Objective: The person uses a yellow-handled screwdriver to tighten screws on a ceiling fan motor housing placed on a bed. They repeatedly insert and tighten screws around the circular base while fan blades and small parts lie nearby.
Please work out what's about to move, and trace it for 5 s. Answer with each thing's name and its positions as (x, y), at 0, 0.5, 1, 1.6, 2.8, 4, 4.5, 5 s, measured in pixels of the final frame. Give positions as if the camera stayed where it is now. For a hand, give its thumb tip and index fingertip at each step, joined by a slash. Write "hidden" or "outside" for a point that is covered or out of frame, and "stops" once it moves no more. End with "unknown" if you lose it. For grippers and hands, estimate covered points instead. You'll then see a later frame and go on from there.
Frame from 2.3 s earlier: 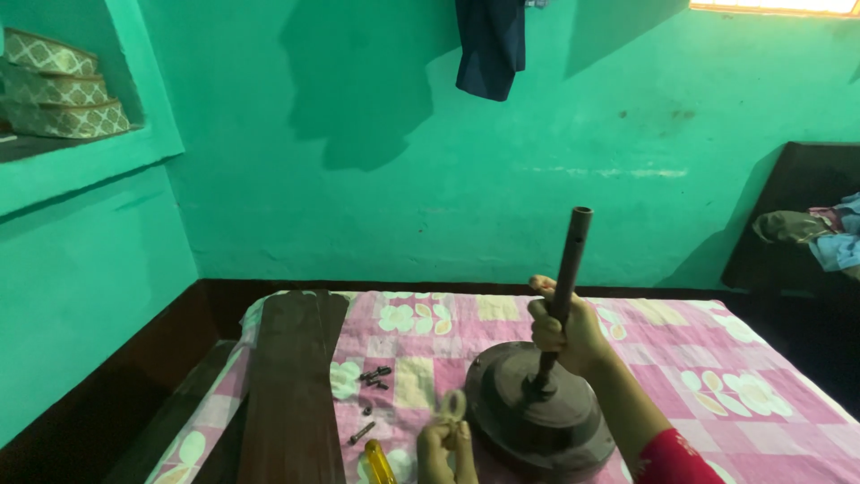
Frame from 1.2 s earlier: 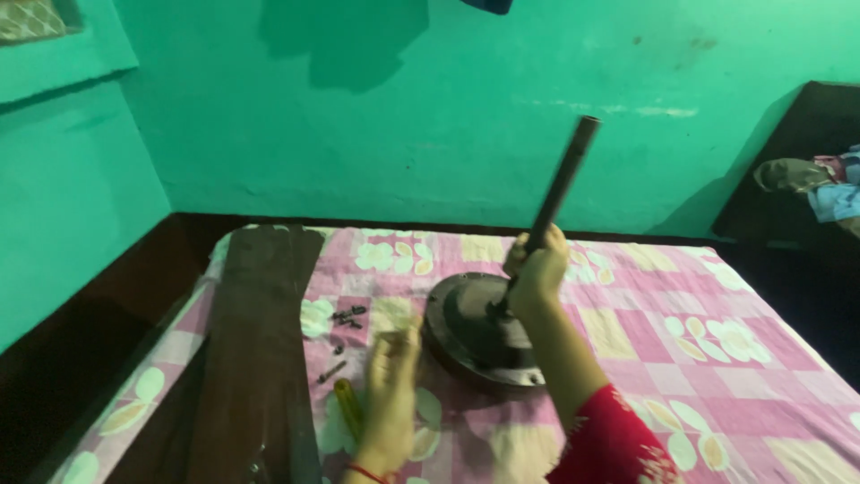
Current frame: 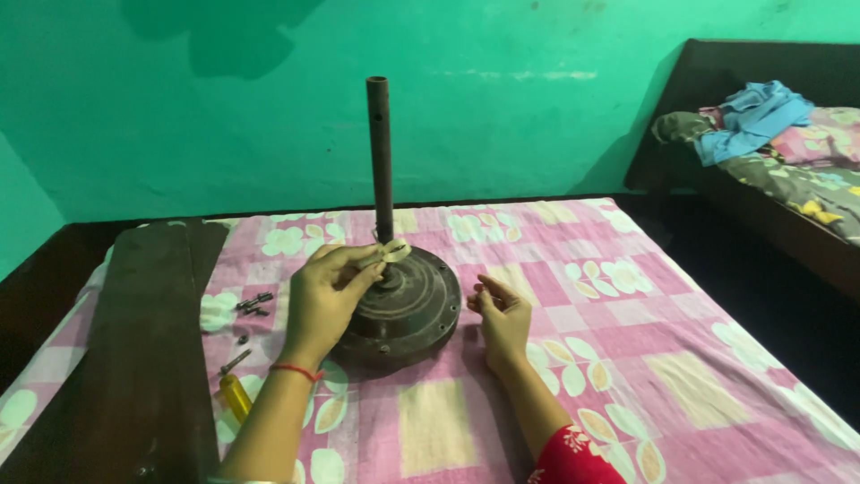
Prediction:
cream plastic ring clamp: (391, 253) (399, 287) (404, 274) (395, 267) (392, 268) (402, 265) (404, 262) (394, 266)
left hand: (378, 269)/(375, 252) (384, 302)/(378, 270) (391, 279)/(376, 261) (381, 275)/(368, 262) (391, 274)/(382, 261) stops
right hand: (480, 287)/(479, 276) (478, 287)/(476, 276) (475, 291)/(471, 278) (450, 219)/(445, 214) (417, 272)/(415, 256) (409, 278)/(421, 267) (412, 274)/(423, 245) (409, 278)/(417, 245)

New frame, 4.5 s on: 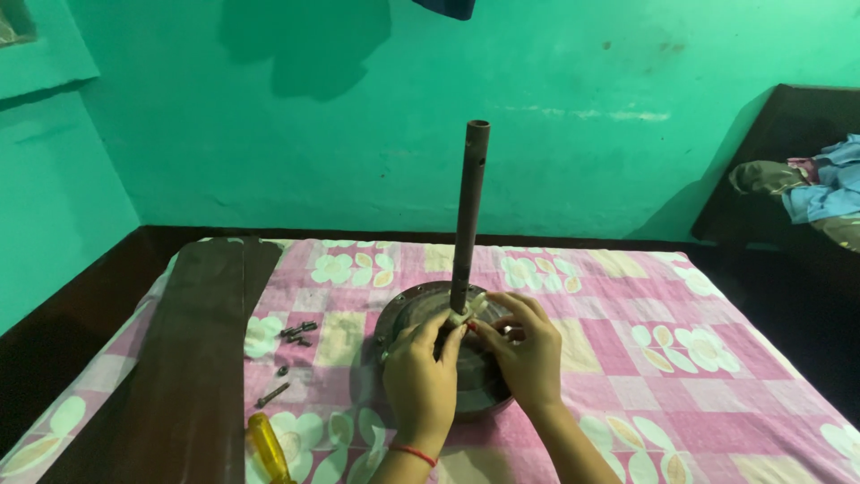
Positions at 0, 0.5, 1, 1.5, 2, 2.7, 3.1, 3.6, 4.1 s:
yellow-handled screwdriver: (274, 463) (274, 463) (274, 463) (274, 463) (274, 463) (274, 463) (274, 463) outside (426, 315)
left hand: (460, 326)/(451, 313) (455, 325)/(446, 310) (445, 325)/(439, 308) (448, 324)/(439, 311) (449, 321)/(439, 304) (446, 326)/(439, 305) (448, 327)/(440, 308) (448, 334)/(432, 310) (447, 327)/(439, 316)
right hand: (474, 325)/(489, 294) (470, 328)/(482, 292) (464, 329)/(478, 302) (468, 329)/(478, 294) (467, 326)/(479, 288) (469, 326)/(479, 288) (479, 309)/(494, 283) (285, 457)/(282, 453) (462, 350)/(451, 311)

